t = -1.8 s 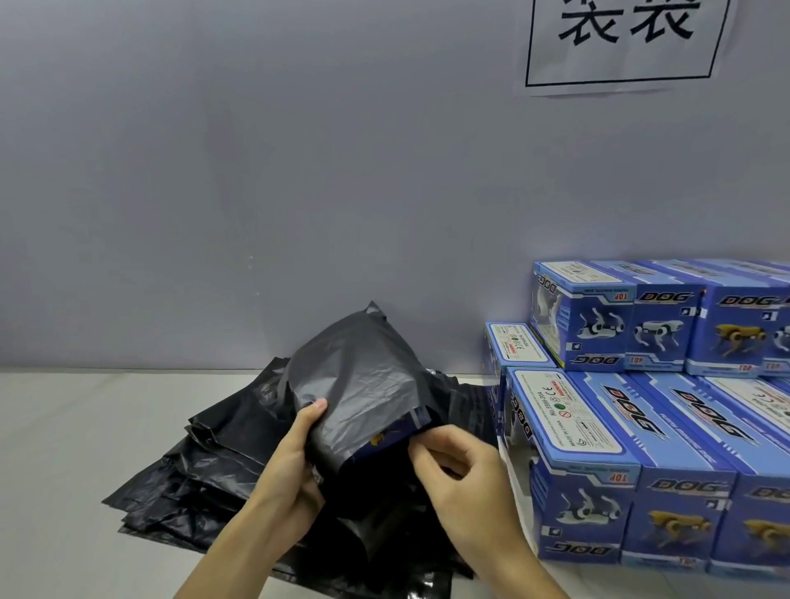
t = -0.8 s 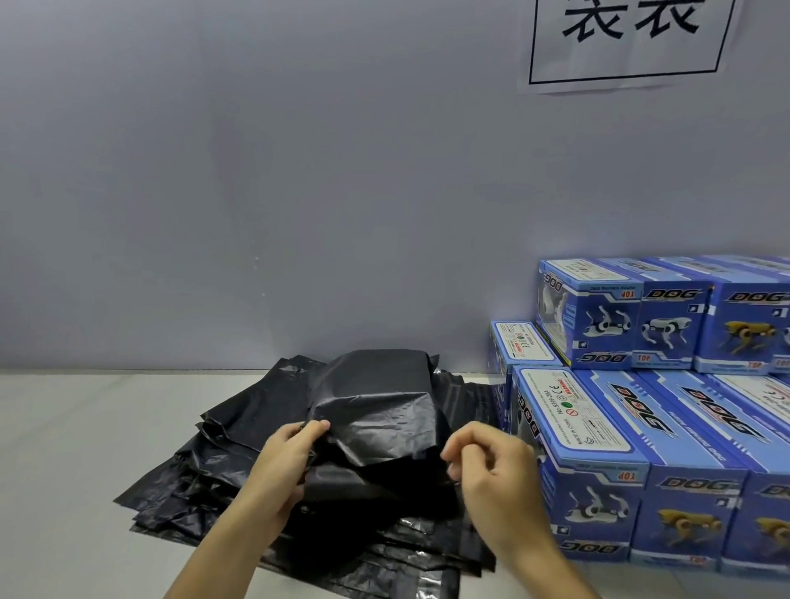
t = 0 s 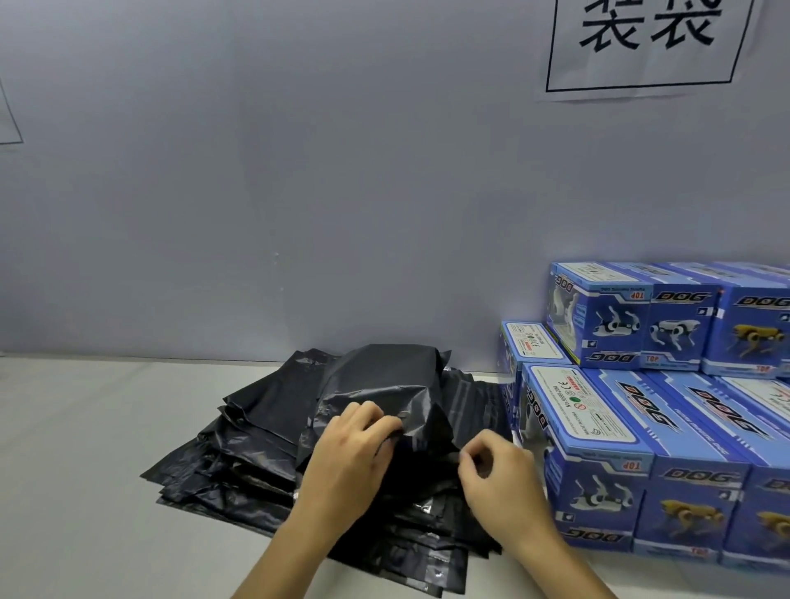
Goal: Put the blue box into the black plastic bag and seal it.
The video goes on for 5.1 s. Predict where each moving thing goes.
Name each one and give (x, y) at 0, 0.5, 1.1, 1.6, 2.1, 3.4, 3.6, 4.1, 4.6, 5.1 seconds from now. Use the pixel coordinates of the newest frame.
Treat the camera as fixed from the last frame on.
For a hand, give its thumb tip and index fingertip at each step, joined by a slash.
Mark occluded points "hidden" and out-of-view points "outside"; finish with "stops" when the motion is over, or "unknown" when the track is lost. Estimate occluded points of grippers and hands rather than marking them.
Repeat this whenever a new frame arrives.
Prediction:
black plastic bag: (380, 395) (385, 396) (393, 403) (393, 409) (393, 410) (406, 423) (403, 431) (396, 425) (405, 422) (403, 409)
left hand: (395, 444)/(400, 428) (389, 441)/(396, 431) (380, 437)/(379, 438) (318, 453)/(355, 465) (341, 483)/(354, 473) (323, 370)/(330, 398) (324, 382)/(321, 419) (333, 408)/(331, 417) (394, 421)/(372, 431) (380, 414)/(373, 421)
right hand: (462, 453)/(461, 467) (469, 442)/(481, 428) (486, 456)/(482, 439) (489, 488)/(437, 460) (475, 474)/(445, 452) (493, 395)/(490, 407) (486, 411)/(486, 429) (462, 435)/(468, 430) (480, 442)/(469, 426) (410, 460)/(402, 414)

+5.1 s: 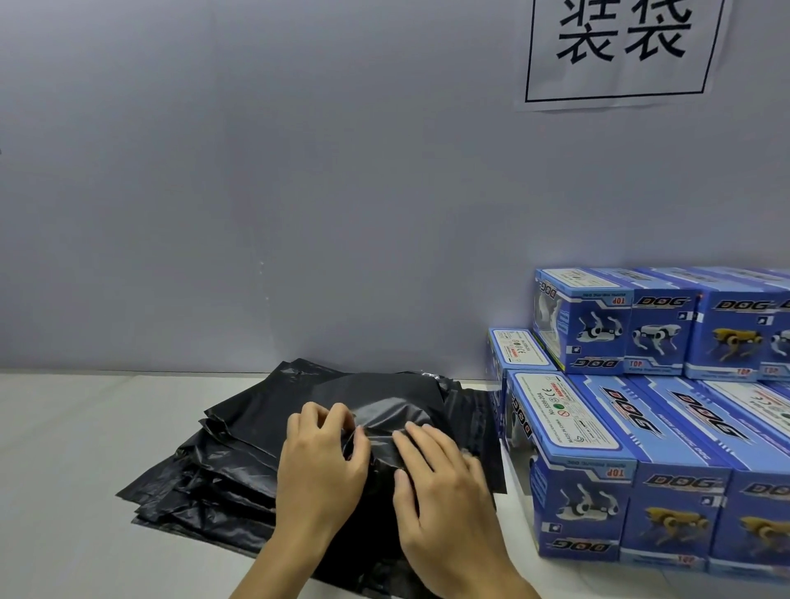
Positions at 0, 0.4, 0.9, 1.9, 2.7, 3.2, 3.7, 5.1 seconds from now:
black plastic bag: (386, 420) (388, 429) (396, 406) hidden hidden outside outside hidden
blue toy dog box: (584, 320) (584, 320) (584, 320) (584, 320) (584, 320) (584, 320) (584, 320) (396, 379)
left hand: (363, 425)/(356, 433) (341, 420)/(339, 414) (349, 410)/(355, 393) unknown
right hand: (392, 472)/(386, 425) (420, 443)/(442, 407) (430, 435)/(446, 393) unknown

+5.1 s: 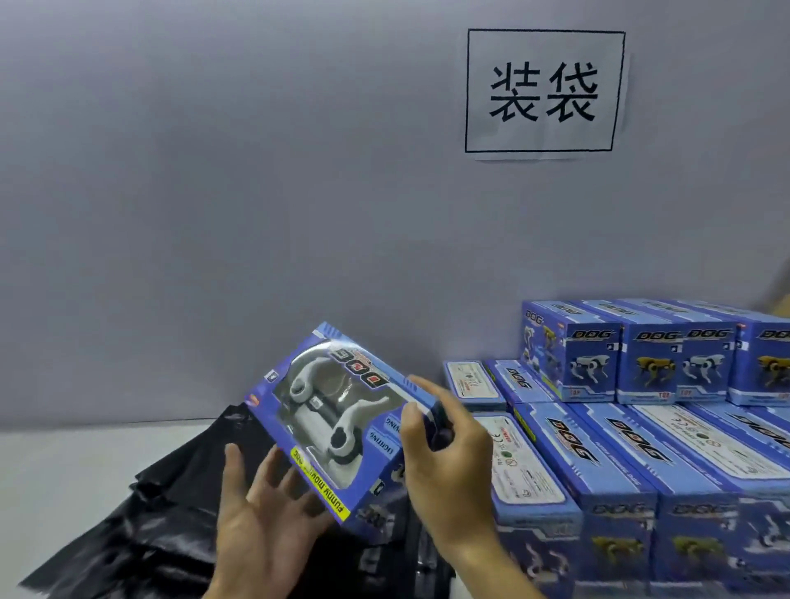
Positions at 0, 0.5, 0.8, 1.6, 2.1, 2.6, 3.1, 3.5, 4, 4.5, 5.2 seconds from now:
blue toy dog box: (348, 426) (330, 464) (363, 454) (362, 451) (364, 471) (340, 538) (348, 517) (364, 489) (345, 514) (363, 493) (361, 488)
black plastic bag: (197, 494) (197, 494) (197, 494) (239, 483) (238, 481) (276, 446) (270, 442) (246, 453) (263, 444) (253, 449) (243, 453)
left hand: (248, 434)/(307, 433) (263, 447)/(305, 441) (244, 454)/(289, 446) (316, 515)/(312, 542) (282, 555)/(315, 493) (234, 472)/(237, 483) (257, 481)/(260, 474) (268, 523)/(295, 476) (253, 469)/(266, 469) (255, 471)/(268, 456) (254, 447)/(194, 471)
right hand: (406, 404)/(399, 389) (366, 472)/(410, 414) (406, 449)/(440, 406) (427, 445)/(411, 427) (429, 458)/(402, 451) (400, 476)/(374, 511) (404, 465)/(400, 472) (407, 456)/(424, 448) (405, 462)/(408, 465) (393, 464)/(438, 449) (385, 471)/(426, 454)

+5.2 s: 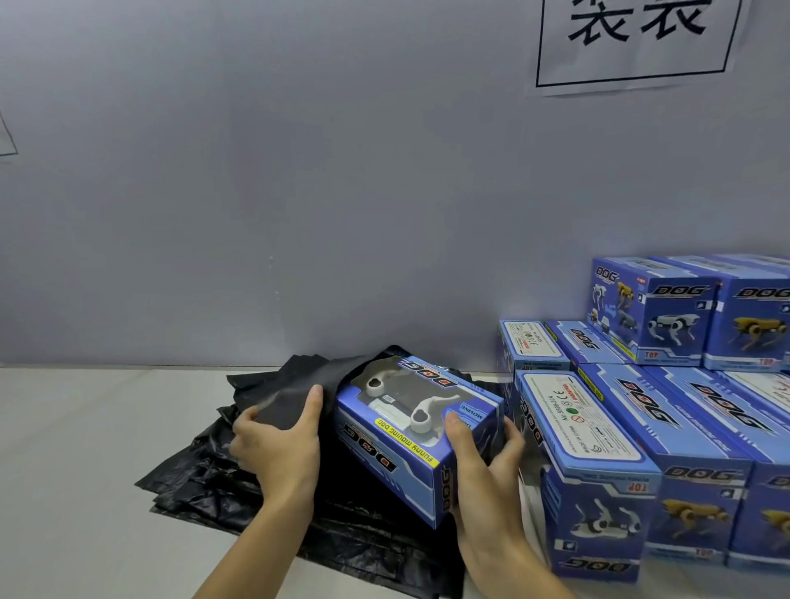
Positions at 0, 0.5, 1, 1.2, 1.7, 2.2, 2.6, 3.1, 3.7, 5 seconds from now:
blue toy dog box: (417, 432) (409, 436) (428, 435) (426, 436) (438, 436) (418, 440) (428, 431) (422, 457) (409, 458) (429, 453)
black plastic bag: (309, 389) (308, 391) (334, 392) (332, 386) (352, 393) (353, 389) (359, 380) (363, 381) (357, 386) (400, 405)
left hand: (317, 387)/(266, 405) (302, 378)/(283, 422) (368, 390)/(359, 410) (355, 383)/(322, 393) (388, 408)/(403, 415) (372, 403)/(388, 410) (334, 377)/(350, 396) (385, 415)/(395, 420) (366, 393)/(383, 407) (383, 403)/(400, 423)
right hand: (442, 416)/(483, 404) (435, 419)/(475, 404) (442, 419)/(487, 409) (437, 419)/(480, 405) (450, 418)/(478, 410) (432, 421)/(455, 421) (440, 416)/(471, 414) (428, 427)/(458, 433) (424, 426)/(427, 408) (440, 428)/(450, 419)

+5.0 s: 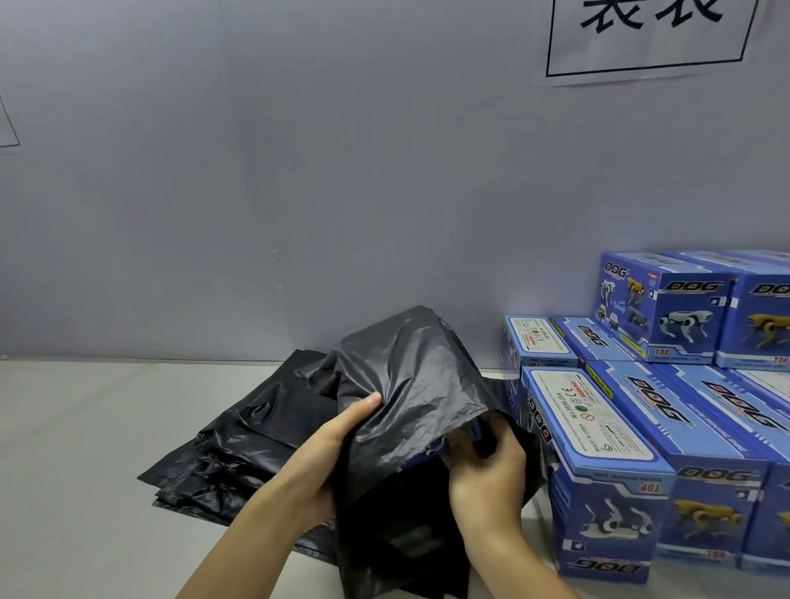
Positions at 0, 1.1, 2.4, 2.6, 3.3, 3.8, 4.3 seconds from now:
blue toy dog box: (434, 450) (395, 433) hidden hidden hidden hidden hidden
black plastic bag: (405, 401) (406, 395) (387, 411) (383, 410) (376, 396) (378, 396) (380, 412)
left hand: (388, 398)/(405, 419) (371, 423)/(379, 416) (313, 438)/(345, 436) (288, 469)/(348, 470) (326, 427)/(339, 419) (313, 422)/(317, 414) (306, 377)/(316, 384)
right hand: (446, 425)/(456, 416) (411, 437)/(427, 471) (479, 453)/(442, 433) (471, 459)/(446, 443) (483, 463)/(445, 422) (452, 427)/(447, 423) (472, 395)/(465, 425)

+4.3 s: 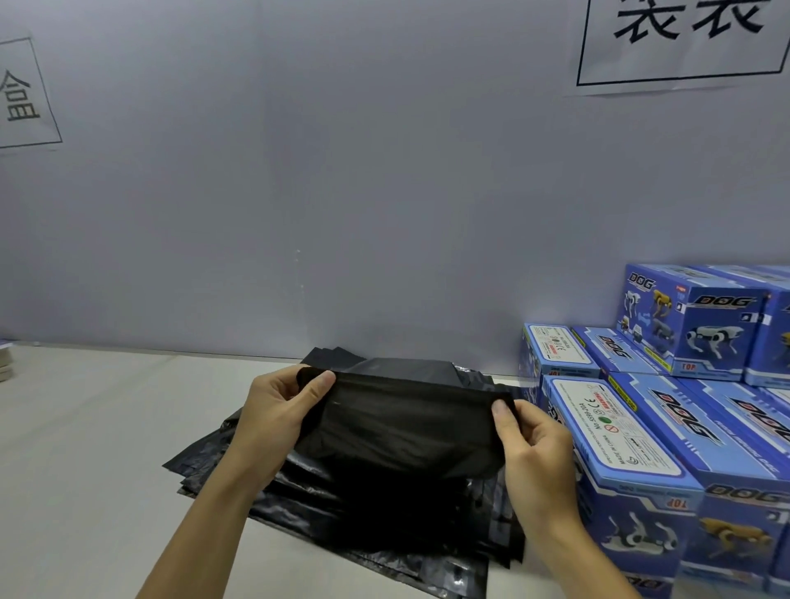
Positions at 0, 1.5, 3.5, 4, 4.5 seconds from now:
black plastic bag: (402, 414) (402, 423) hidden hidden outside
left hand: (332, 376)/(340, 383) (350, 404)/(343, 399) unknown
right hand: (494, 401)/(486, 431) (459, 446)/(465, 436) unknown

